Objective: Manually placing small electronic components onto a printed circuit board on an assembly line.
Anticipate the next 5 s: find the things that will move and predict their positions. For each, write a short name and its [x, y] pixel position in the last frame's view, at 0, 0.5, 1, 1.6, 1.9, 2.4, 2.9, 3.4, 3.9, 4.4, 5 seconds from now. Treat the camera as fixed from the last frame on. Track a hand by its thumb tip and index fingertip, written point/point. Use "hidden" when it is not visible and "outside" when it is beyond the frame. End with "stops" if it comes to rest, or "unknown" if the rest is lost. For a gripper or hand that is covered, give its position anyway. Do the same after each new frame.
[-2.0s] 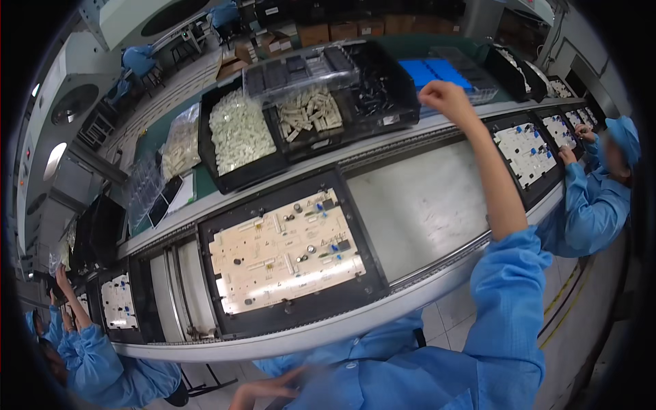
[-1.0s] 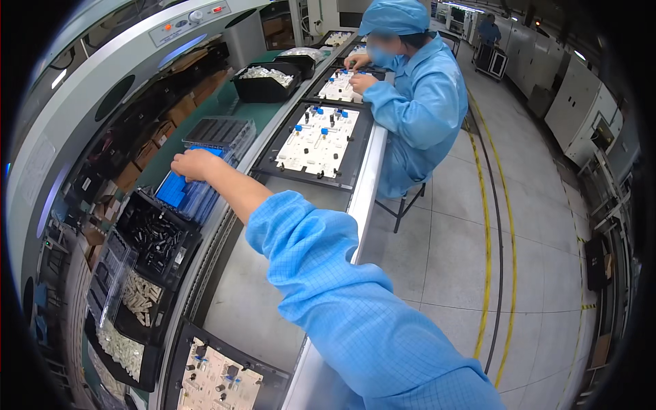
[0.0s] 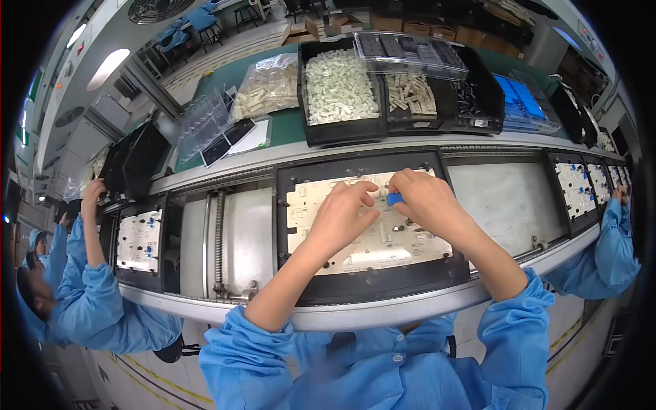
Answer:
black carrier with cream circuit board: [367, 225] [367, 225] [367, 225] [367, 225] [367, 225] [367, 225] [367, 225] [367, 225] [386, 220] [429, 213] [508, 196]
small blue box component: [391, 200] [382, 183] [374, 176] [384, 176] [390, 175] stops
small blue box component: [400, 197] [420, 196] [441, 186] stops
small blue box component: [394, 199] [401, 203] [401, 203] [401, 203] [389, 201] [393, 220] [404, 215] [507, 196] stops
small blue box component: [397, 198] [407, 203] [407, 203] [407, 203] [407, 203] [438, 195] [449, 231] [451, 232] [451, 230] [489, 223] [489, 223]
left hand: [373, 214]/[374, 191] [377, 194]/[376, 181] [365, 185]/[365, 172] [400, 210]/[401, 193] [382, 212]/[382, 197] [380, 232]/[381, 218] [382, 227]/[386, 221] [289, 192]/[286, 190] [299, 217]/[283, 232] [338, 240]/[344, 228] [168, 284]/[159, 283]
right hand: [399, 204]/[398, 191] [421, 202]/[417, 191] [442, 195]/[441, 180] [435, 197]/[436, 183] [430, 202]/[427, 186] [442, 202]/[436, 188] [454, 239]/[449, 225] [456, 240]/[454, 225] [457, 237]/[455, 224] [343, 306]/[344, 289] [398, 287]/[405, 274]

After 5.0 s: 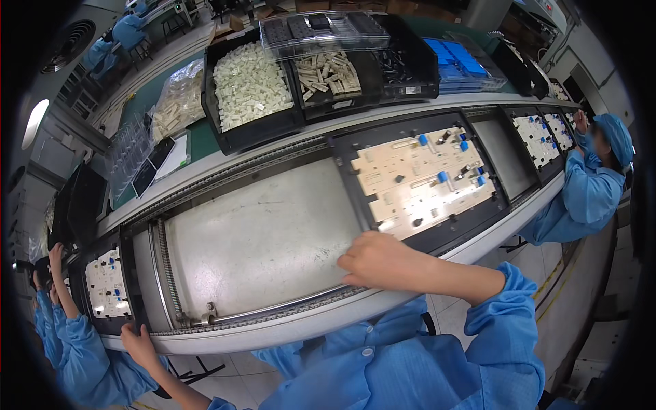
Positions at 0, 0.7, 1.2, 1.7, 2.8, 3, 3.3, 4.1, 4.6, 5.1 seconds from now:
black carrier with white circuit board: [107, 285] [136, 275] [244, 243] [244, 243] [244, 243] [244, 243] [244, 243] [244, 243] [267, 230] [286, 222]
small white connector: hidden hidden hidden hidden [228, 233] [230, 232] [231, 231] [236, 220] hidden hidden
long beige connector: hidden hidden hidden [334, 80] [259, 174] [248, 176] [247, 175] [237, 183] [232, 196] [244, 191]
left hand: [139, 325]/[132, 326] [197, 311]/[188, 327] [278, 183]/[279, 168] [244, 106]/[250, 100] [227, 239]/[220, 237] [228, 240]/[220, 237] [230, 239]/[221, 235] [238, 240]/[236, 224] [267, 268]/[239, 222] [233, 253]/[242, 231]
right hand: [349, 285]/[354, 270] [325, 87]/[323, 83] [332, 91]/[330, 85] [337, 85]/[332, 80] [267, 176]/[257, 170] [257, 180]/[248, 171] [252, 180]/[247, 172] [246, 177]/[244, 173] [239, 189]/[241, 188] [268, 162]/[265, 156]

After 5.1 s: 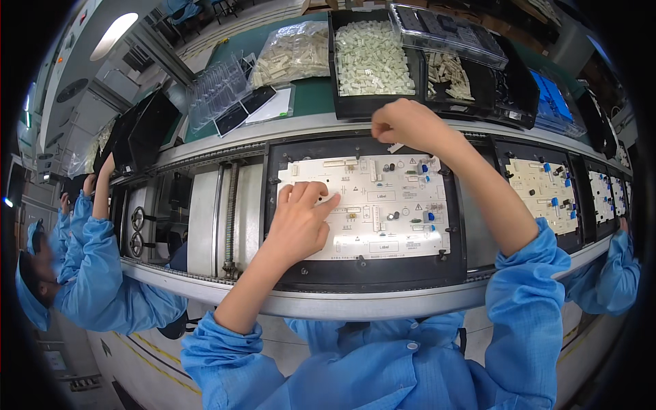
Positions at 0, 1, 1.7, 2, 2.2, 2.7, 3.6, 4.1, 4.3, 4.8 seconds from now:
long beige connector: [395, 147] [365, 198] [343, 206] stops
small white connector: hidden hidden [323, 209] [349, 246] [351, 244] hidden hidden hidden hidden hidden
black box relay: hidden hidden hidden hidden hidden hidden [464, 122] [479, 168] [484, 170] [495, 175]
black box relay: hidden hidden hidden hidden hidden hidden hidden [427, 180] [430, 187] [446, 205]
left hand: [318, 219]/[335, 200] [367, 83]/[372, 80] [320, 222]/[324, 213] [345, 250]/[349, 241] [346, 251]/[347, 242] [352, 258]/[361, 238] [409, 182]/[422, 152] [433, 193]/[441, 174] [432, 197]/[440, 180] [444, 209]/[447, 198]
right hand: [380, 140]/[377, 133] [378, 195]/[371, 191] [351, 200]/[355, 199] [365, 203]/[360, 189] [390, 201]/[385, 183] [427, 186]/[423, 166] [445, 135]/[438, 120] [452, 173]/[444, 155] [448, 166]/[440, 155] [454, 161]/[448, 144]

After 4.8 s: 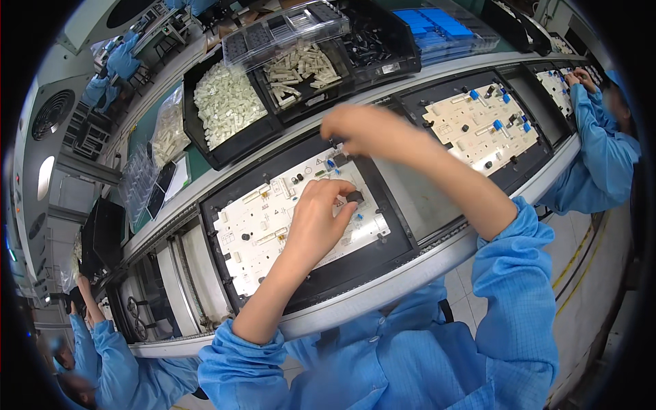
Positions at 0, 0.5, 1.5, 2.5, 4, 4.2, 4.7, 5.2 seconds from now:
black box relay: [355, 197] [367, 202] [367, 199] hidden [384, 192] stops
black cylindrical capacitor: hidden hidden [344, 78] [284, 188] [330, 156] stops
black cylindrical capacitor: hidden hidden [351, 75] hidden [350, 139] [348, 156] [349, 194] [347, 197]
left hand: [350, 204]/[349, 191] [363, 210]/[365, 199] [369, 202]/[365, 193] [295, 194]/[284, 179] [327, 163]/[328, 154] [323, 159]/[321, 144] [226, 216]/[223, 208] [225, 220]/[225, 217]
right hand: [348, 147]/[330, 134] [351, 67]/[357, 59] [354, 89]/[346, 81] [338, 204]/[322, 205] [357, 145]/[348, 136] [360, 158]/[350, 151] [367, 191]/[360, 186] [367, 194]/[361, 186]

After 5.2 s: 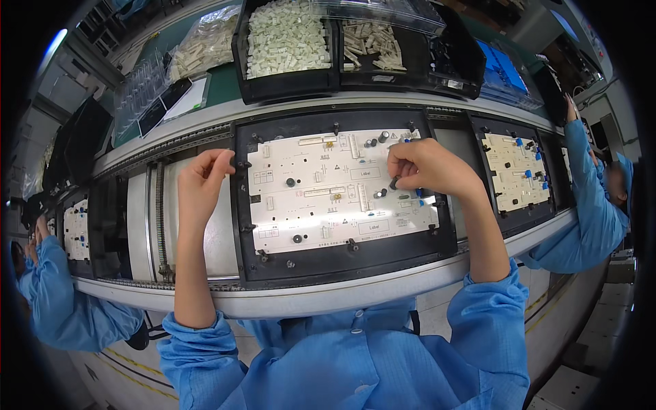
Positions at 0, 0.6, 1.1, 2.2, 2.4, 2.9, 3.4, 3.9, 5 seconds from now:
small blue box component: hidden hidden hidden [344, 162] [344, 162] [327, 132] [327, 137] hidden [354, 136]
small blue box component: hidden hidden hidden [360, 161] [365, 162] [389, 153] [398, 152] [407, 151] [407, 151]
small blue box component: hidden hidden hidden [360, 164] [360, 165] [364, 165] [364, 165] [364, 162] [355, 184]
small blue box component: hidden hidden hidden [362, 163] [367, 164] [368, 165] [372, 166] [410, 201] hidden
left hand: [231, 160]/[231, 157] [238, 182]/[238, 150] [231, 192]/[228, 151] [351, 175]/[349, 155] [348, 176]/[345, 159] [332, 141]/[330, 129] [333, 144]/[334, 128] [363, 171]/[367, 155] [356, 194]/[358, 179]
right hand: [401, 186]/[399, 176] [400, 193]/[395, 180] [486, 73]/[481, 54] [369, 171]/[362, 154] [378, 168]/[373, 152] [403, 158]/[397, 144] [382, 172]/[379, 156] [422, 209]/[420, 196] [398, 189]/[396, 168]

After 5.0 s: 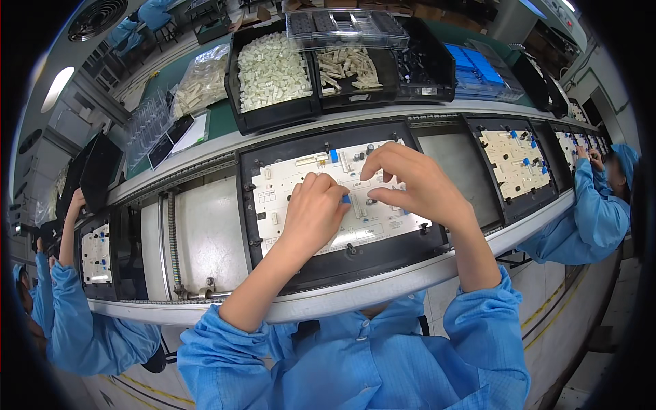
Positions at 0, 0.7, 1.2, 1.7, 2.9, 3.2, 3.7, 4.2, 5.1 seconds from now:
black carrier with white circuit board: [340, 199] [342, 200] [379, 186] [418, 178] [386, 181] stops
small blue box component: [345, 200] [423, 180] stops
long beige connector: hidden hidden hidden hidden hidden [331, 83] [268, 144] hidden hidden
small white connector: hidden hidden hidden hidden hidden hidden hidden [235, 90] [200, 190]
left hand: [344, 208]/[344, 194] [153, 252]/[144, 243] unknown
right hand: [376, 196]/[369, 176] [280, 303]/[257, 275] [279, 282]/[277, 257] [301, 261]/[312, 242] [334, 93]/[332, 90] [338, 95]/[337, 92] [271, 143]/[272, 139] [246, 155]/[243, 152] [224, 176]/[212, 171]

